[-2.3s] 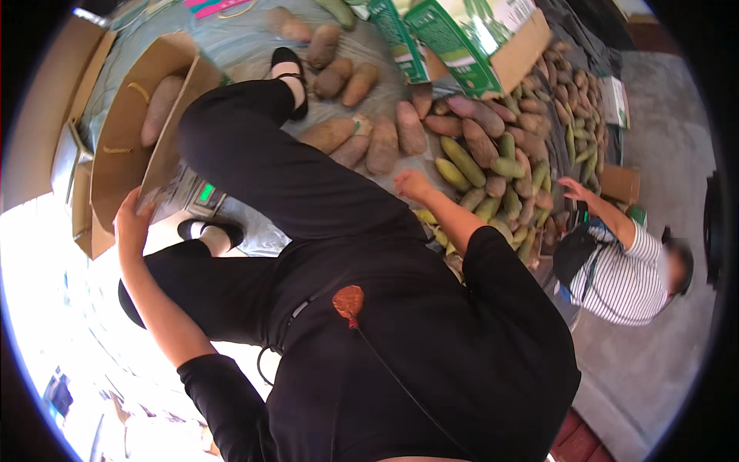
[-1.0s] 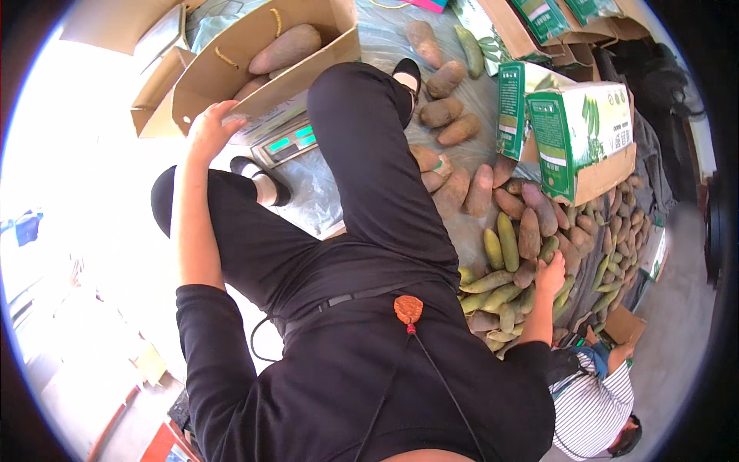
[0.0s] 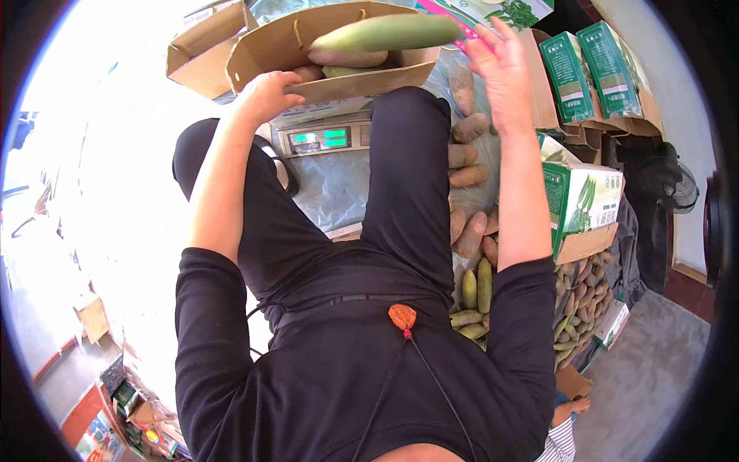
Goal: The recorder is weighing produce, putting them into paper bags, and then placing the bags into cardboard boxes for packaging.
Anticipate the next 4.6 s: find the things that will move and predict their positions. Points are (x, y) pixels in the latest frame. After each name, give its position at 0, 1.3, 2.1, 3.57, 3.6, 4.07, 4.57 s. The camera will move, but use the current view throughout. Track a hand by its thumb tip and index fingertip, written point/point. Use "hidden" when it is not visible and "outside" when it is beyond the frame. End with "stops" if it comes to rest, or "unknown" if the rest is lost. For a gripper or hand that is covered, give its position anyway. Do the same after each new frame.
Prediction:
cardboard gift box with yellow rope handles: (329, 64) (328, 52) (324, 51) (219, 105) (219, 107) (185, 236) (170, 233)
long green radish: (387, 32) (321, 69) stops
left hand: (296, 100)/(296, 82) (285, 77)/(281, 62) (215, 70)/(211, 70) (191, 161)/(188, 168) (186, 172)/(184, 180) (181, 298)/(183, 303) (167, 231)/(155, 222)
right hand: (481, 40)/(489, 23) (464, 34)/(463, 34) (420, 46)/(429, 52) (297, 25)/(312, 36) (279, 33)/(296, 43) (211, 173)/(219, 160) (300, 72)/(303, 64)

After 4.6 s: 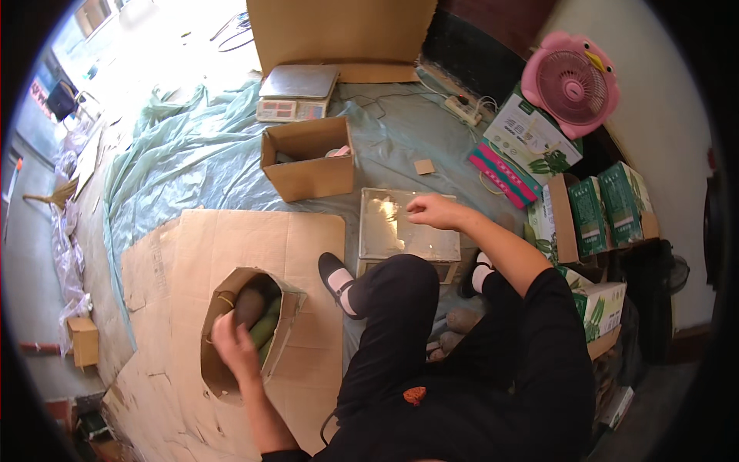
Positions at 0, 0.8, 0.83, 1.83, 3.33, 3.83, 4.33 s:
cardboard gift box with yellow rope handles: (248, 333) (232, 323) (232, 322) (252, 326) hidden hidden hidden
left hand: (244, 329)/(233, 317) (294, 297)/(287, 286) (296, 301)/(288, 287) (308, 324)/(302, 302) (365, 239)/(361, 235) (461, 262)/(468, 250) (422, 266)/(426, 253)
right hand: (410, 221)/(407, 210) (471, 247)/(472, 237) (472, 248)/(473, 237) (465, 241)/(465, 230) (541, 210)/(530, 199) (612, 324)/(620, 327) (591, 339)/(585, 335)

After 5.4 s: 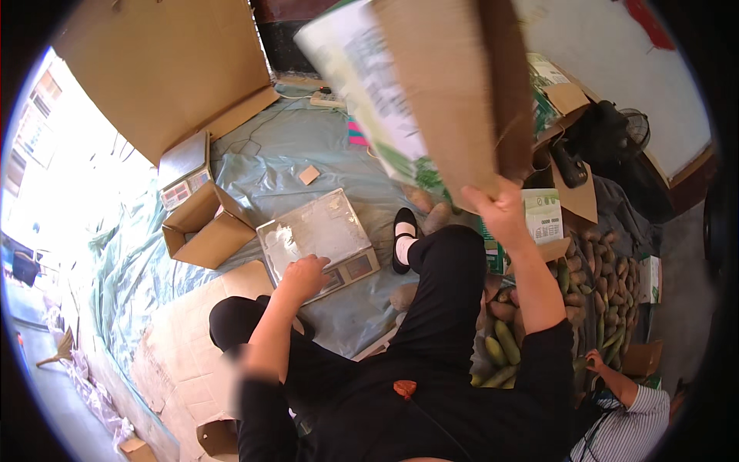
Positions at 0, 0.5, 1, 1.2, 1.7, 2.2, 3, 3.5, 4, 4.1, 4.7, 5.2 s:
cardboard gift box with yellow rope handles: (427, 92) (296, 194) (299, 217) (301, 215) (314, 215) (311, 216) (311, 217) (310, 213) (303, 216) (304, 216) (294, 221) (302, 219)
large pinkish-brown radish: (475, 305) (475, 305) (475, 305) (475, 305) (475, 305) (475, 305) (475, 307) (474, 309) (462, 252) (459, 225) (325, 210) (331, 213)
left hand: (327, 278)/(326, 262) (341, 294)/(343, 274) (339, 278)/(341, 260) (335, 264)/(339, 250) (314, 250)/(315, 229) (300, 257)/(298, 233) (292, 257)/(291, 243) (298, 257)/(292, 248) (303, 261)/(299, 253) (304, 261)/(302, 252) (303, 265)/(305, 256) (295, 263)/(304, 256)
right hand: (469, 189)/(468, 181) (350, 232)/(350, 225) (350, 234)/(342, 221) (359, 213)/(350, 198) (453, 218)/(450, 207) (444, 331)/(447, 328) (467, 324)/(486, 313) (468, 318)/(480, 318) (468, 264)/(469, 253) (465, 240)/(468, 221) (343, 216)/(334, 188) (344, 216)/(332, 205)

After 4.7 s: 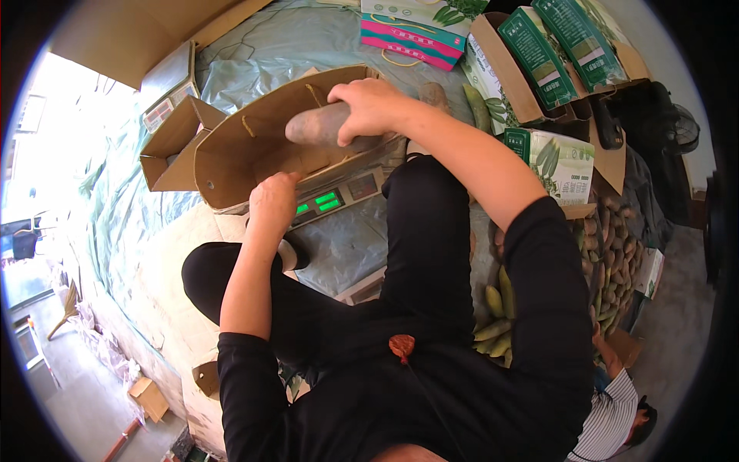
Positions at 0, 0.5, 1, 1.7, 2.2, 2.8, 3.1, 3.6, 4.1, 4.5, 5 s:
cardboard gift box with yellow rope handles: (283, 139) (293, 136) (302, 137) (298, 132) (303, 136) (301, 134) (296, 137) (291, 136) (306, 137) stops
large pinkish-brown radish: (323, 125) (331, 127) (338, 128) stops
small green radish: hidden hidden hidden hidden (553, 287) (537, 237) (523, 124) (296, 159) hidden hidden hidden
right hand: (346, 136)/(336, 99) (348, 133)/(333, 118) (470, 190)/(470, 182) (557, 283)/(574, 281) (546, 285)/(542, 291) (570, 230)/(560, 233) (573, 100)/(552, 97) (288, 127)/(287, 125) (515, 166)/(510, 155) (461, 265)/(461, 261) (492, 299)/(494, 287)

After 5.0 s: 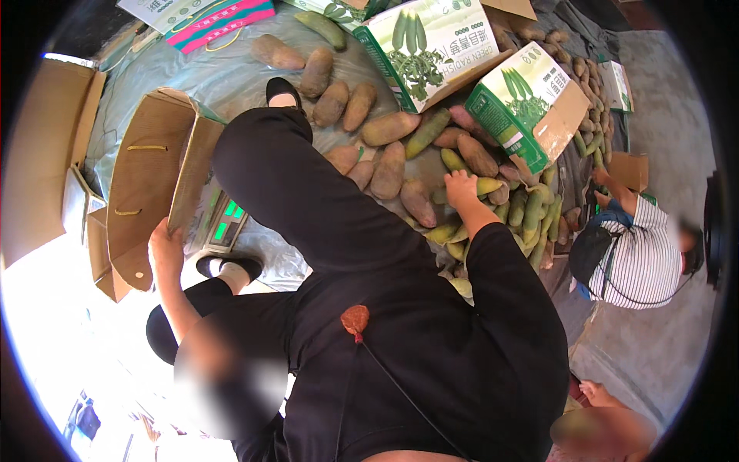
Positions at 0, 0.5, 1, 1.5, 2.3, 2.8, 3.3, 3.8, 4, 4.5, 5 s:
cardboard gift box with yellow rope handles: (159, 185) (158, 183) (155, 186) (156, 211) (162, 185) (161, 187) (163, 180) (157, 188) stops
yellow-green radish: (476, 187) (465, 194) (387, 113) (130, 157) (175, 188) stops
green radish: hidden hidden hidden hidden hidden hidden (449, 121) (451, 141) (441, 139) (265, 31) hidden
right hand: (454, 193)/(449, 179) (464, 192)/(462, 183) (408, 131)/(405, 96) (140, 170)/(105, 153) (410, 108)/(411, 98) (442, 134)/(454, 120) (438, 120)/(450, 107) (440, 143)/(455, 133) (430, 147)/(442, 128) (265, 33)/outside (331, 99)/(334, 91)

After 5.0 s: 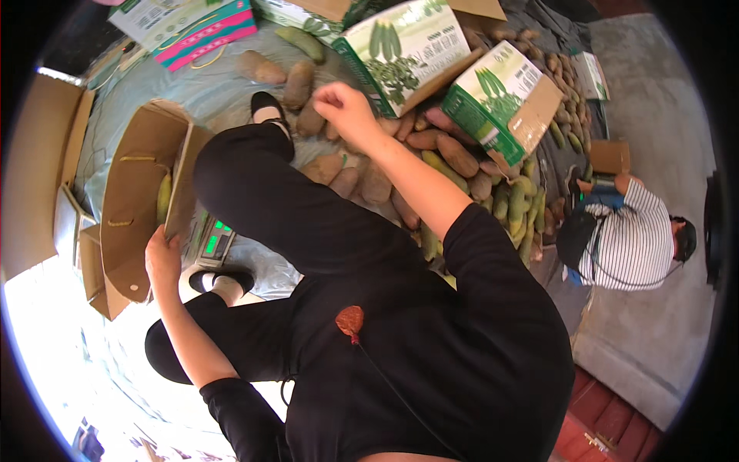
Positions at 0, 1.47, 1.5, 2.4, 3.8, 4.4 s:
reddish-brown radish: (457, 156) (453, 155) (451, 154) (339, 79) hidden hidden
left hand: (174, 238)/(165, 225) (177, 239)/(168, 231) (178, 237)/(169, 228) (180, 258)/(172, 261) (166, 256)/(153, 249) (167, 253)/(160, 249)
right hand: (316, 106)/(319, 98) (456, 175)/(467, 151) (457, 177)/(467, 151) (353, 102)/(356, 66) (421, 146)/(426, 136) (451, 187)/(459, 167)

